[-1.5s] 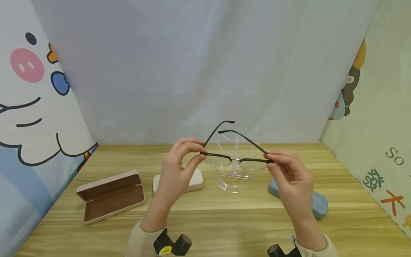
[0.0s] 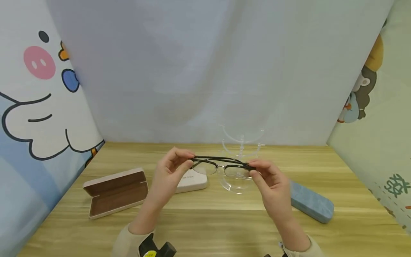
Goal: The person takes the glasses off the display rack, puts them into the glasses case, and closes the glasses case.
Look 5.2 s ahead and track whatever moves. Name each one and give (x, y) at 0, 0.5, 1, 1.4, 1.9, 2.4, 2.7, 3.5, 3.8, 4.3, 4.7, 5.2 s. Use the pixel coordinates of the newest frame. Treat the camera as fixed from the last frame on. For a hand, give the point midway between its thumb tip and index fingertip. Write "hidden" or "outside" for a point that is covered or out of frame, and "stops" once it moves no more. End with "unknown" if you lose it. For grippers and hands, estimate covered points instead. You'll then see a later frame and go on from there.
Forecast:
black-framed glasses: (221, 166) (194, 175) (173, 183) (153, 189) (131, 191) (122, 193) (121, 195) (120, 197) (120, 197) (120, 197) (120, 197) hidden
left hand: (191, 158) (169, 168) (149, 176) (130, 186) (110, 188) (102, 192) (102, 195) (92, 191) (97, 183) (93, 184) (95, 189) (99, 198)
right hand: (244, 167) (217, 172) (196, 177) (177, 182) (158, 182) (148, 184) (146, 186) (143, 183) (145, 177) (141, 177) (142, 178) (146, 188)

